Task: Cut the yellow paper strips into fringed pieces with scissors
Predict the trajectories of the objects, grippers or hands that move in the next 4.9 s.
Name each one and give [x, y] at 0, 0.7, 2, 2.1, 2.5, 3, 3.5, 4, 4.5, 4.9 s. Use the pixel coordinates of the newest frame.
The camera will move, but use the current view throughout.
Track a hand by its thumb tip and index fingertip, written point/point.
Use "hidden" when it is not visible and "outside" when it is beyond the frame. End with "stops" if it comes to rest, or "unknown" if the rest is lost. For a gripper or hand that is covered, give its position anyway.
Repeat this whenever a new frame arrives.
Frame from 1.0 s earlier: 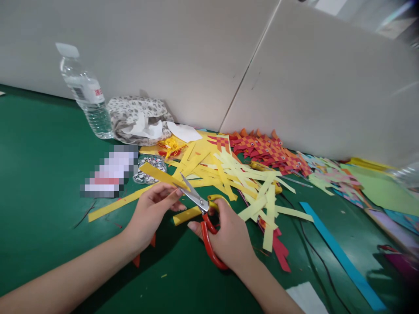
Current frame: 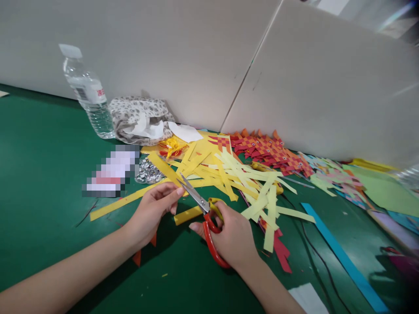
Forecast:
scissors with red and yellow handles: [206, 210] [207, 211] [207, 211] [207, 211] [207, 213] [208, 212] [208, 212] [231, 196] [243, 193] [234, 193]
folded yellow paper strip: [168, 172] [173, 175] [176, 178] [179, 179] [179, 182] [179, 182] [184, 186] [186, 184] [196, 218] [198, 217]
left hand: [186, 189]/[181, 194] [189, 192]/[186, 196] [191, 196]/[188, 200] [192, 197]/[190, 202] [193, 200]/[193, 203] [194, 199]/[193, 203] [196, 204]/[195, 207] [195, 202]/[191, 205] [186, 218]/[184, 220] [176, 191]/[176, 179]
right hand: [195, 222]/[215, 221] [194, 223]/[218, 225] [195, 223]/[219, 226] [195, 224]/[217, 225] [195, 224]/[215, 226] [195, 223]/[218, 226] [195, 225]/[218, 227] [214, 202]/[221, 206] [228, 191]/[228, 204] [219, 197]/[225, 211]

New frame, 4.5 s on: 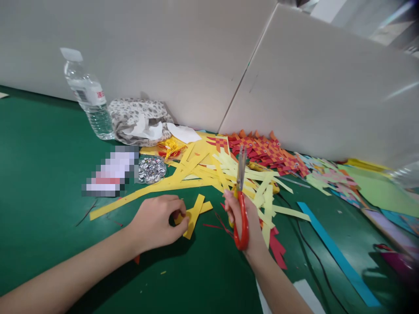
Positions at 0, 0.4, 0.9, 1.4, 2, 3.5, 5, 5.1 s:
scissors with red and yellow handles: [240, 192] [231, 192] [237, 189] [240, 191] [260, 190] [235, 199] [209, 214] [207, 217]
yellow paper strip: [187, 184] [187, 184] [187, 184] [203, 204] [214, 211] [214, 226] [202, 239] [196, 233]
left hand: [185, 216]/[183, 219] [175, 190]/[175, 178] [176, 190]/[173, 192] [195, 210]/[189, 204] [200, 220]/[195, 221] [202, 227]/[197, 230] [197, 225]/[198, 222] [199, 228]/[200, 222]
right hand: [225, 190]/[226, 202] [217, 196]/[223, 209] [221, 196]/[224, 192] [217, 204]/[227, 196] [231, 197]/[240, 198] [216, 209]/[213, 207] [190, 238]/[194, 221] [188, 243]/[192, 222]

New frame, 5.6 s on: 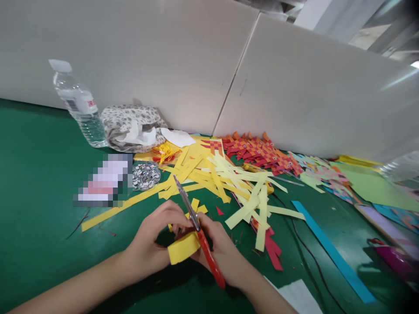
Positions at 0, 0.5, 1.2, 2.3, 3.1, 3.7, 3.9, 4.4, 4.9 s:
scissors with red and yellow handles: [197, 227] [197, 226] [218, 200] [219, 201] [219, 201] [218, 201] [218, 201] [222, 202] [222, 204]
yellow paper strip: [183, 248] [183, 252] [180, 204] [185, 206] [184, 207] [183, 209] [181, 207] [178, 205] [177, 206]
left hand: [192, 240]/[193, 229] [191, 243]/[195, 240] [185, 206]/[178, 208] [195, 229]/[187, 218] [193, 224]/[180, 216] [191, 219]/[178, 217] [191, 218]/[182, 214] [190, 212]/[188, 213] [191, 213]/[187, 215]
right hand: [178, 254]/[183, 236] [178, 257]/[189, 238] [200, 213]/[207, 210] [193, 221]/[207, 217] [192, 223]/[207, 217] [191, 225]/[206, 219] [189, 227]/[206, 218] [193, 221]/[210, 214] [195, 220]/[210, 215]

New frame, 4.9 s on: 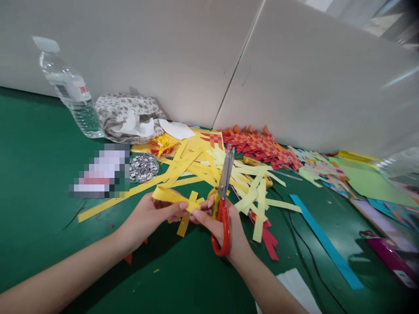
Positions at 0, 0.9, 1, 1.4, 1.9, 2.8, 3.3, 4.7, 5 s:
scissors with red and yellow handles: [222, 196] [231, 195] [236, 192] [231, 196] [234, 194] [226, 196] [223, 199] [231, 193] [231, 194]
yellow paper strip: [175, 198] [175, 201] [175, 201] [175, 202] [174, 201] [174, 201] [174, 201] [185, 194] [185, 194]
left hand: [190, 205]/[186, 207] [190, 206]/[183, 205] [188, 204]/[183, 203] [191, 207]/[183, 205] [189, 205]/[181, 205] [189, 206]/[182, 205] [190, 207]/[183, 208] [173, 181]/[174, 185] [172, 180]/[173, 184]
right hand: [194, 212]/[209, 207] [204, 202]/[219, 202] [208, 198]/[221, 200] [201, 203]/[217, 205] [207, 199]/[221, 201] [198, 206]/[215, 205] [195, 208]/[211, 208] [203, 201]/[219, 198] [204, 200]/[219, 199]

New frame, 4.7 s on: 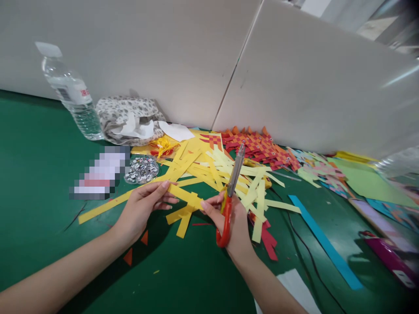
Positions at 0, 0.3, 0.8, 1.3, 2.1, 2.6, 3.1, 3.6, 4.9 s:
scissors with red and yellow handles: [230, 194] [230, 195] [230, 196] [231, 196] [226, 196] [226, 197] [229, 196] [206, 202] [197, 210]
yellow paper strip: [185, 195] [184, 195] [181, 197] [181, 197] [184, 230] [189, 230] [192, 228] [173, 184] [169, 183]
left hand: [172, 182]/[174, 186] [172, 181]/[172, 185] [184, 198]/[180, 197] [183, 198]/[180, 197] [193, 223]/[191, 229] [194, 228]/[191, 232] [194, 238]/[189, 236] [178, 191]/[175, 194] [177, 192]/[173, 195]
right hand: [202, 201]/[218, 199] [203, 201]/[219, 200] [201, 202]/[218, 203] [202, 201]/[219, 203] [198, 206]/[214, 203] [198, 207]/[214, 203] [199, 205]/[217, 202] [193, 215]/[208, 207] [186, 225]/[206, 222]

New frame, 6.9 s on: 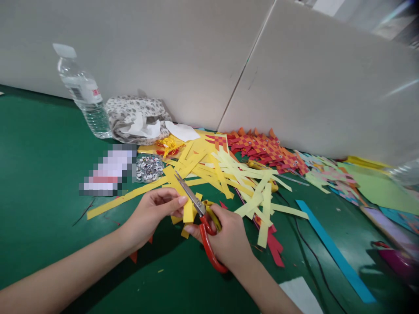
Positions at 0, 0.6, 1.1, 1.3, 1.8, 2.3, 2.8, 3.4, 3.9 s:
scissors with red and yellow handles: [202, 212] [203, 212] [203, 212] [202, 212] [203, 211] [213, 205] [237, 192] [239, 192] [235, 192]
yellow paper strip: [183, 193] [184, 197] [187, 201] [187, 201] [189, 202] [191, 205] [188, 198] [192, 206] [198, 217]
left hand: [188, 200]/[185, 203] [191, 203]/[187, 208] [194, 207]/[192, 212] [195, 208]/[192, 211] [194, 210]/[192, 212] [195, 212]/[191, 213] [191, 206]/[187, 204] [191, 211]/[194, 200] [174, 192]/[177, 183]
right hand: [189, 225]/[214, 228] [190, 226]/[214, 227] [194, 224]/[214, 227] [196, 222]/[216, 227] [192, 224]/[215, 228] [198, 217]/[219, 223] [227, 192]/[225, 212] [226, 194]/[224, 213] [218, 195]/[223, 209]

